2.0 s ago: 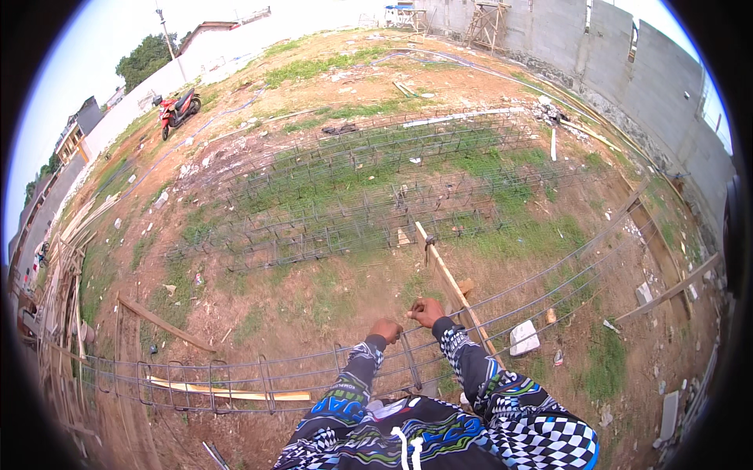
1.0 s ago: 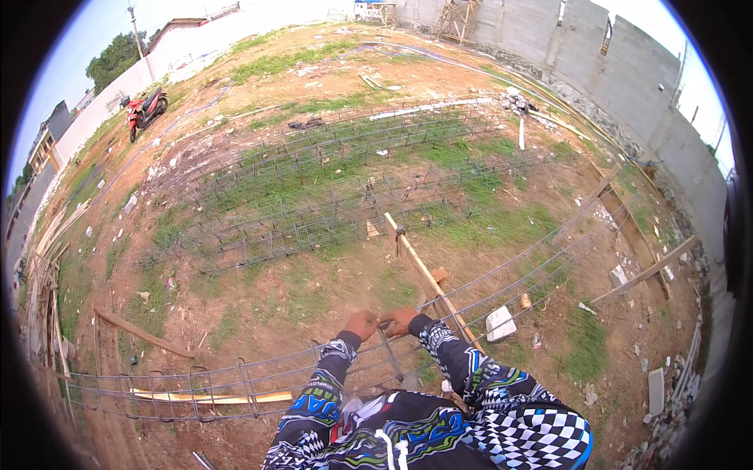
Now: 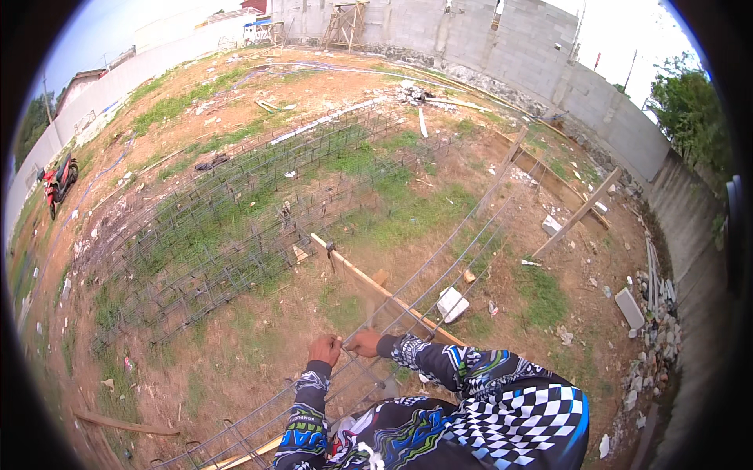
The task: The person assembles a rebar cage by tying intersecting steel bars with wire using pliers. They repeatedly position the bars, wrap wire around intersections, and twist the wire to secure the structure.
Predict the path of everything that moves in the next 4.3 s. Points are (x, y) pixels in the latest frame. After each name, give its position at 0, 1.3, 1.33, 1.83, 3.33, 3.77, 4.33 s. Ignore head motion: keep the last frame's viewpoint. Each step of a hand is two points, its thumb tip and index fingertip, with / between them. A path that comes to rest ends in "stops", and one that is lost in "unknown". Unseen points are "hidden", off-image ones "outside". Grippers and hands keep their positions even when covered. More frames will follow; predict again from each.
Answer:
green-handled pliers: hidden hidden hidden hidden (413, 367) (372, 297) (340, 306)
left hand: (342, 341)/(339, 342) (345, 347)/(344, 343) (344, 348)/(343, 345) (338, 333)/(341, 343) (341, 347)/(335, 350) (352, 355)/(335, 346) (352, 354)/(333, 348)
right hand: (359, 351)/(353, 352) (349, 343)/(357, 339) (346, 348)/(354, 346) (416, 294)/(416, 302) (424, 381)/(429, 378) (366, 301)/(369, 279) (332, 304)/(330, 300)

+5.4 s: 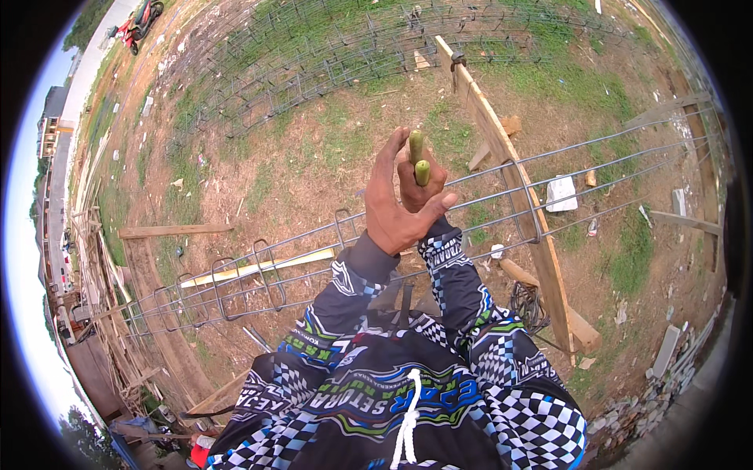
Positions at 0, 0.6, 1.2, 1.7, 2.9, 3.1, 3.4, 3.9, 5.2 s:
green-handled pliers: (419, 162) (458, 217) (417, 111) (421, 111) (417, 122) (399, 135) (435, 140) (539, 172) hidden
left hand: (441, 184)/(401, 136) (481, 220)/(470, 218) (451, 94)/(437, 103) (458, 96)/(434, 103) (442, 80)/(441, 93) (383, 87)/(401, 116) (319, 92)/(361, 94) (426, 172)/(413, 145) (304, 270)/(310, 269)
right hand: (401, 162)/(404, 164) (409, 183)/(421, 158) (395, 136)/(408, 123) (391, 148)/(406, 139) (399, 137)/(414, 136) (384, 161)/(400, 152) (437, 117)/(429, 119) (525, 154)/(514, 150) (494, 268)/(499, 253)

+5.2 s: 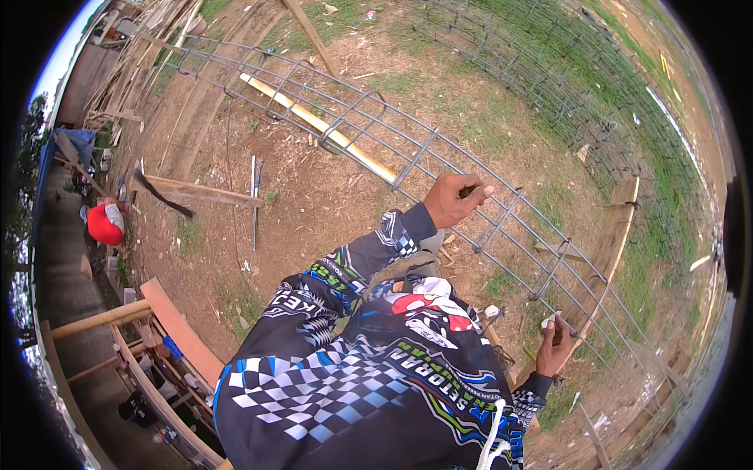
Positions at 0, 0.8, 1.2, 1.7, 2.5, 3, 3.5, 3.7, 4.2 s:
long steel rebar cage: (500, 223) (500, 223) (500, 223) (500, 223) (500, 223) (500, 223) (434, 188) (432, 182) (402, 161)
short piece of tie wire: hidden hidden (188, 149) (159, 140) (323, 272) (368, 239) (414, 257) (450, 257) (456, 240)
left hand: (485, 193)/(478, 196) (140, 192)/(133, 193) (148, 176)/(142, 170) (135, 170)/(134, 165) (258, 224)/(261, 220) (357, 191)/(370, 174) (440, 156)/(447, 137) (440, 145)/(448, 125) (346, 114)/(337, 113)
right hand: (549, 322)/(554, 317) (287, 227)/(294, 226) (187, 150)/(194, 147) (157, 134)/(159, 138) (313, 286)/(326, 277) (365, 239)/(363, 235) (417, 255)/(409, 253) (451, 256)/(441, 258) (468, 238)/(460, 238)

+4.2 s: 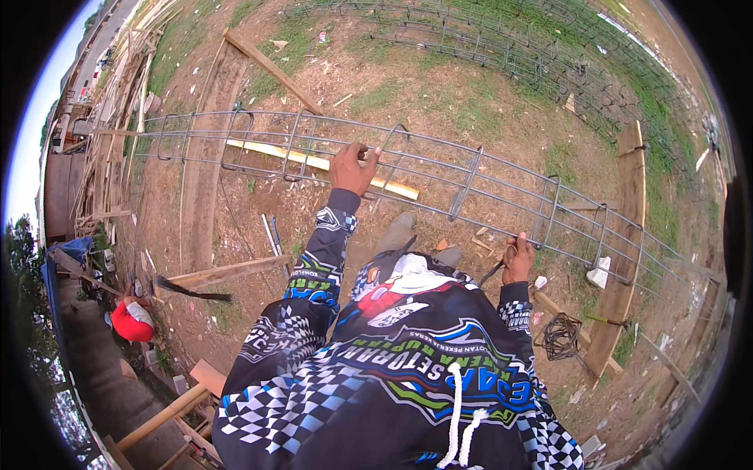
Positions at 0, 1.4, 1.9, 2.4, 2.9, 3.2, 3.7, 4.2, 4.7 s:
long steel rebar cage: (429, 176) (412, 170) (430, 178) (468, 188) stops
short piece of tie wire: (513, 240) (506, 234) (499, 220) (476, 157) (479, 153) (480, 155) (481, 156) (485, 154) (476, 163)
left hand: (377, 151)/(365, 152) (391, 188)/(391, 179) (375, 206)/(373, 201) (461, 145)/(457, 140) (476, 154)/(481, 147) (470, 158)/(483, 149) (474, 161)/(480, 155) (473, 162)/(477, 157) (467, 166)/(475, 160)
right hand: (524, 235)/(515, 237) (503, 230)/(510, 243) (505, 220)/(504, 224) (485, 173)/(488, 176) (477, 170)/(483, 168) (477, 169)/(480, 169) (480, 172)/(483, 172) (489, 158)/(493, 156) (474, 171)/(471, 173)

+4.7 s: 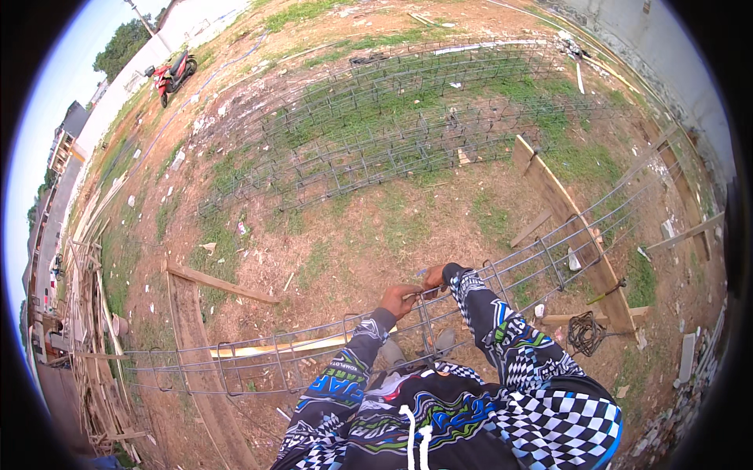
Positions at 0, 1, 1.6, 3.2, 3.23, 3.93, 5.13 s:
green-handled pliers: (607, 293) (607, 293) (607, 293) (607, 293) (607, 293) (619, 320) (450, 245)
long steel rebar cage: (424, 323) (424, 323) (424, 323) (502, 293) (495, 289) (486, 294) (424, 322)
short piece of tie wire: (422, 289) (425, 285) (427, 284) (402, 286) (401, 283) (406, 283) (418, 284)
left hand: (417, 299)/(420, 291) (418, 291)/(423, 284) (420, 289)/(424, 282) (403, 281)/(398, 293) (405, 280)/(399, 292) (410, 280)/(405, 288) (414, 293)/(415, 279)
right hand: (426, 294)/(424, 296) (429, 299)/(430, 285) (440, 293)/(445, 290) (586, 251)/(590, 258) (605, 257)/(610, 262) (623, 332)/(623, 337) (450, 237)/(454, 220)

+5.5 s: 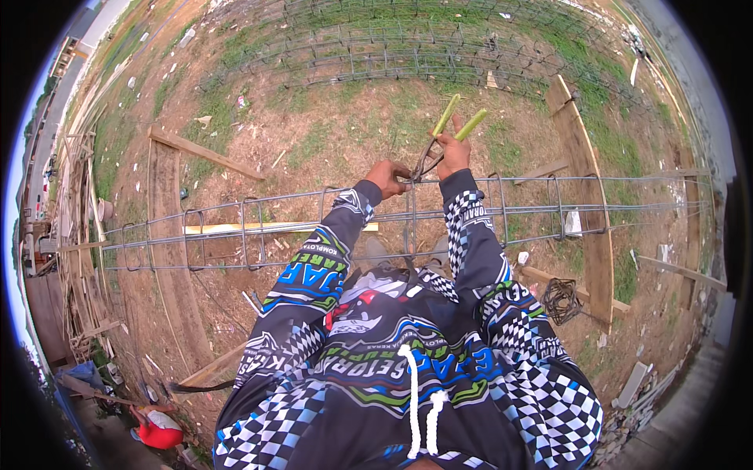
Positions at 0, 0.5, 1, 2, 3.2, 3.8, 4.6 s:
green-handled pliers: (440, 143) (435, 139) (439, 201) (426, 124) (444, 134) (411, 156) (437, 104)
left hand: (409, 187)/(408, 176) (410, 189)/(411, 179) (404, 195)/(403, 189) (379, 136)/(353, 104) (480, 142)/(464, 133) (436, 154)/(423, 167) (464, 90)/(443, 101)
right hand: (437, 134)/(453, 116) (436, 117)/(429, 122) (443, 180)/(437, 181) (418, 115)/(420, 119) (418, 146)/(435, 142) (394, 172)/(394, 151) (406, 131)/(415, 126)

